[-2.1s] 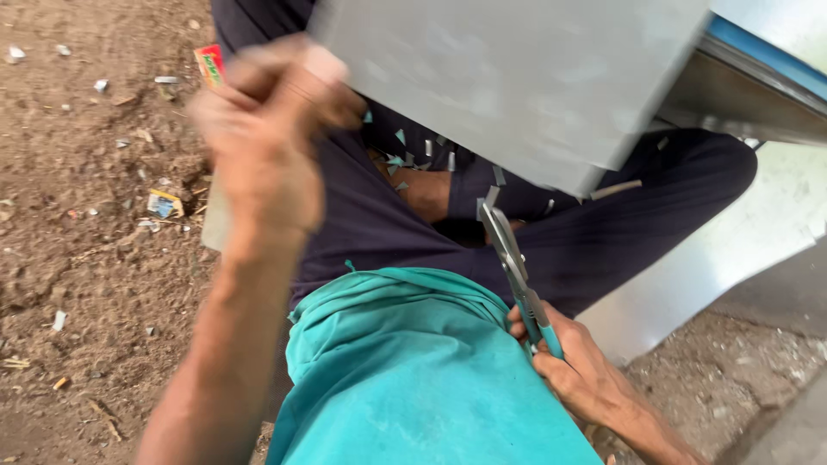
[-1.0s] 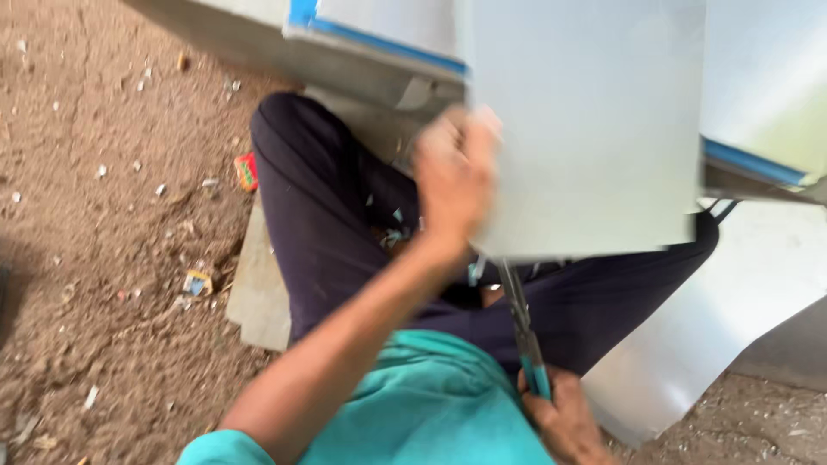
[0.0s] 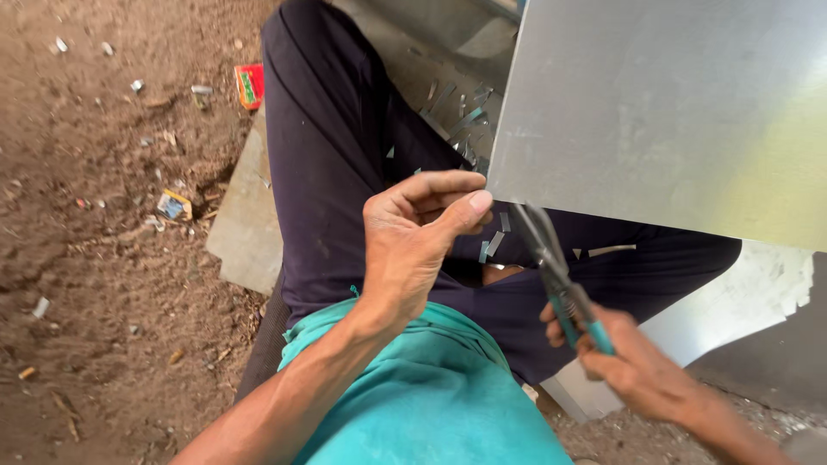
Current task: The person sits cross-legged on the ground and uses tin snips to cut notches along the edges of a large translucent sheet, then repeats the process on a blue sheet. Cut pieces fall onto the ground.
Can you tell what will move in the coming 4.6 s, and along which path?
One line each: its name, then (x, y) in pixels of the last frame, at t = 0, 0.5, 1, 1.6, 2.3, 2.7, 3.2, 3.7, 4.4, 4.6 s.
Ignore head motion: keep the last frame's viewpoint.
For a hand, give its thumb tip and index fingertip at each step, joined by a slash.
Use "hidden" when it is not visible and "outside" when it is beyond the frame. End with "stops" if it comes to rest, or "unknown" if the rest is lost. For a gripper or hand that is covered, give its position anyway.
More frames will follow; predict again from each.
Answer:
tin snips with teal handles: (560, 280) (564, 281) (557, 341) (559, 309) (546, 296) (575, 335) (574, 318) (561, 334) (545, 287) (543, 288)
silver metal sheet: (672, 103) (636, 120) (659, 141) (680, 160) (684, 186) (558, 109) (540, 137) (645, 140) (615, 120) (603, 113)
left hand: (484, 200)/(477, 179) (468, 230)/(431, 207) unknown
right hand: (583, 362)/(551, 313) (617, 334)/(611, 334) (550, 399)/(546, 393) (548, 386)/(525, 349) (536, 363)/(522, 358) (538, 388)/(526, 355) (540, 374)/(529, 362) (563, 406)/(532, 353) (560, 368)/(528, 318) (551, 350)/(542, 343)

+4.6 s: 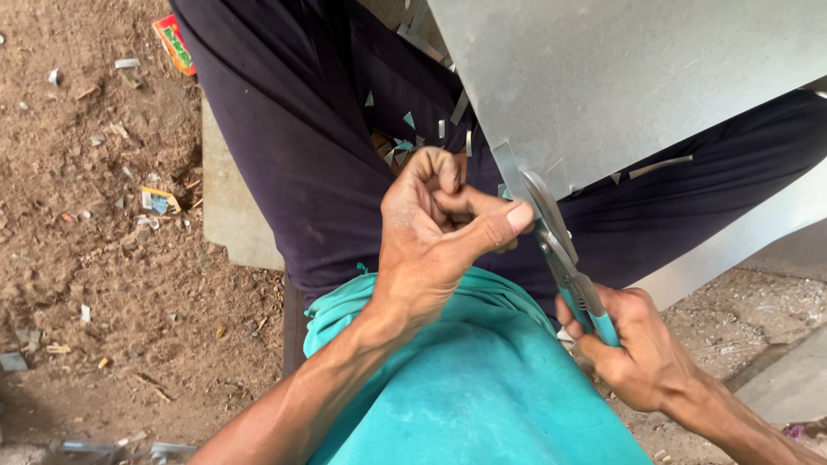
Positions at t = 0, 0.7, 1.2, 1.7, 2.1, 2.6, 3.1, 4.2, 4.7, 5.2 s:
tin snips with teal handles: (563, 262) (561, 255) (569, 267) (592, 262) (608, 233) (612, 226) (601, 271) (571, 276) (599, 253) (573, 226)
silver metal sheet: (620, 65) (610, 64) (622, 61) outside outside (429, 7) outside outside outside outside
left hand: (515, 212)/(452, 190) (541, 229)/(478, 203) (553, 223)/(521, 208) (586, 149)/(574, 143) (666, 178)/(660, 165) (670, 186)/(656, 170) (685, 201)/(663, 187) (526, 172)/(549, 140) (570, 230)/(552, 148) (542, 221)/(522, 144)
right hand: (579, 337)/(569, 325) (584, 326)/(579, 321) (584, 325)/(580, 319) (564, 331)/(549, 316) (549, 312)/(538, 254) (555, 296)/(544, 279) (565, 349)/(546, 289) (558, 348)/(536, 313) (621, 344)/(586, 290) (618, 299)/(610, 293)

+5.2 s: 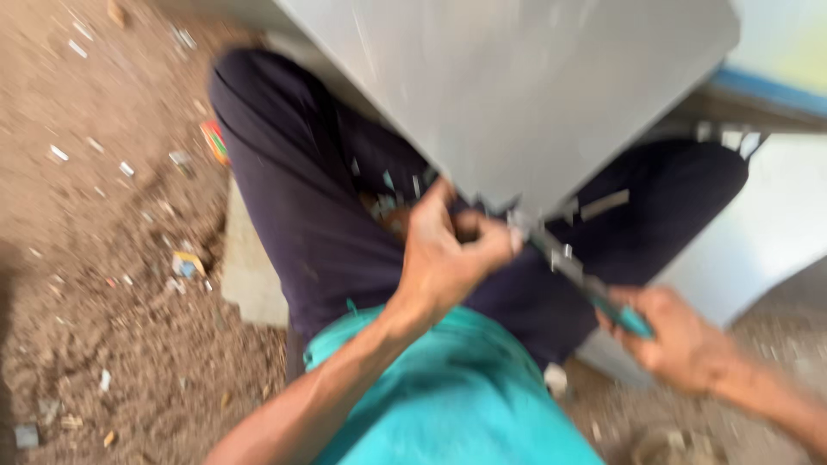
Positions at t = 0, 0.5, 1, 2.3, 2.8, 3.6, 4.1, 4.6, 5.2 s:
tin snips with teal handles: (575, 274) (528, 275) (515, 281) (475, 275) (476, 261) (534, 254) (536, 231) (502, 203) (565, 209)
silver metal sheet: (510, 71) outside outside (624, 54) (682, 234) (743, 206) stops
silver metal sheet: (786, 36) (786, 36) (786, 36) (786, 36) (786, 36) outside outside outside outside
left hand: (514, 239)/(496, 188) (391, 104)/(433, 126) (532, 151)/(521, 114) (686, 262)/(664, 264) (713, 362)/(707, 374) outside (394, 125)/(402, 119) (354, 144)/(343, 135) (406, 158)/(379, 158)
right hand: (628, 340)/(621, 337) (560, 327)/(557, 327) (544, 334)/(539, 327) (493, 323)/(495, 329) (487, 321)/(502, 324) (549, 313)/(544, 309) (539, 303)/(516, 271) (533, 267)/(519, 238) (639, 228)/(638, 230)

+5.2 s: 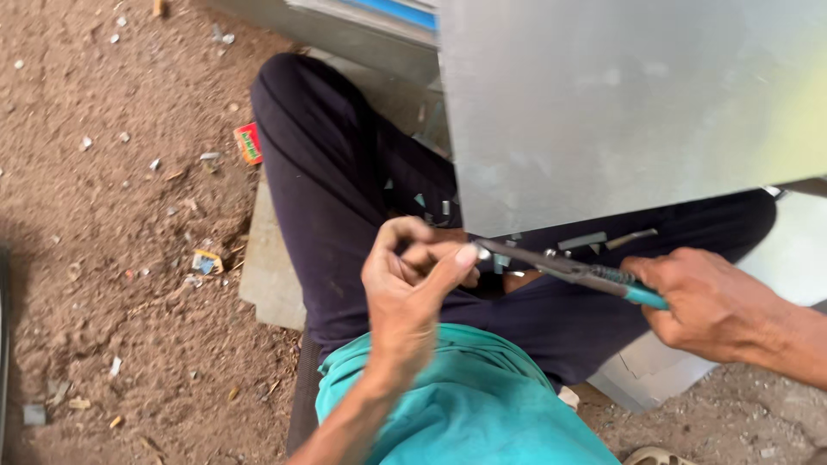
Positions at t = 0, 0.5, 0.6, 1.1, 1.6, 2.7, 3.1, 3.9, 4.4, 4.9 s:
tin snips with teal handles: (575, 270) (567, 344) (558, 339) (575, 318) (589, 318) (593, 322) (552, 356) (505, 279) (514, 282) (597, 325)
silver metal sheet: (640, 97) (636, 130) (627, 155) (675, 190) (679, 204) (555, 155) (575, 156) (493, 133) (504, 139) (565, 129)
left hand: (456, 236)/(424, 227) (494, 128)/(505, 168) (543, 191)/(548, 226) (543, 243)/(547, 225) (564, 201)/(549, 214) (621, 252)/(615, 249) (588, 219)/(574, 216) (449, 236)/(433, 187) (450, 235)/(456, 189) (511, 232)/(509, 207)
right hand: (645, 300)/(642, 301) (573, 399)/(574, 394) (559, 398)/(553, 394) (585, 396)/(560, 364) (606, 375)/(601, 375) (569, 383)/(553, 369) (554, 412)/(539, 400) (516, 368)/(493, 311) (525, 353)/(515, 345) (570, 383)/(557, 376)

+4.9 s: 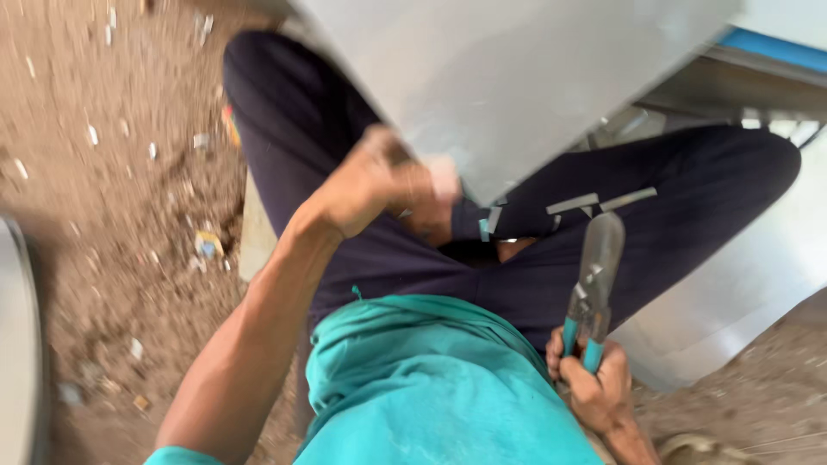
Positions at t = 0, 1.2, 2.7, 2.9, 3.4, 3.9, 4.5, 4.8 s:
tin snips with teal handles: (592, 294) (574, 255) (491, 242) (499, 236) (537, 281) (552, 274) (553, 270) (560, 252)
silver metal sheet: (510, 65) (455, 41) (532, 46) (530, 58) (439, 99) (448, 110) stops
left hand: (465, 195)/(467, 168) (586, 193)/(574, 182) (413, 157)/(420, 166) (385, 56)/(375, 135) (520, 184)/(528, 185) (543, 198)/(544, 192) (546, 204)/(549, 194) (538, 204)/(540, 197)
right hand: (563, 358)/(548, 351) (545, 309)/(539, 302) (493, 318)/(484, 310) (501, 310)/(496, 311) (505, 364)/(494, 305) (514, 358)/(508, 289) (507, 325)/(497, 306) (507, 313)/(501, 302)

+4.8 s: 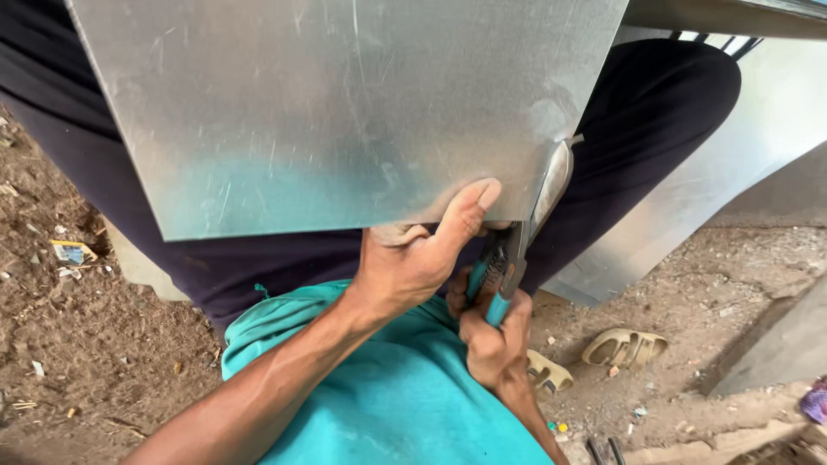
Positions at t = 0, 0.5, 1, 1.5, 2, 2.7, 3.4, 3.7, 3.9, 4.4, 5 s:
tin snips with teal handles: (521, 235) (504, 255) (433, 224) (456, 197) (454, 225) (532, 275) (579, 252) (517, 258) (511, 244) (502, 267) (503, 265)
silver metal sheet: (342, 97) (316, 10) (253, 12) (251, 12) (387, 37) (433, 46) outside (418, 54) (393, 71) (405, 82) (444, 80)
left hand: (481, 203)/(486, 189) (312, 168)/(298, 150) (234, 196)/(191, 106) (232, 198)/(198, 112) (357, 183)/(325, 110) (420, 188)/(404, 113) (435, 135)/(456, 123) (519, 184)/(516, 181) (514, 188)/(515, 176) (500, 199)/(490, 186) (276, 172)/(268, 144)
right hand: (466, 312)/(459, 299) (510, 318)/(504, 310) (466, 329)/(435, 267) (489, 280)/(478, 266) (456, 334)/(437, 269) (526, 341)/(513, 331) (528, 316)/(514, 301) (490, 340)/(472, 289) (484, 331)/(470, 290) (474, 345)/(462, 306) (480, 346)/(465, 307)

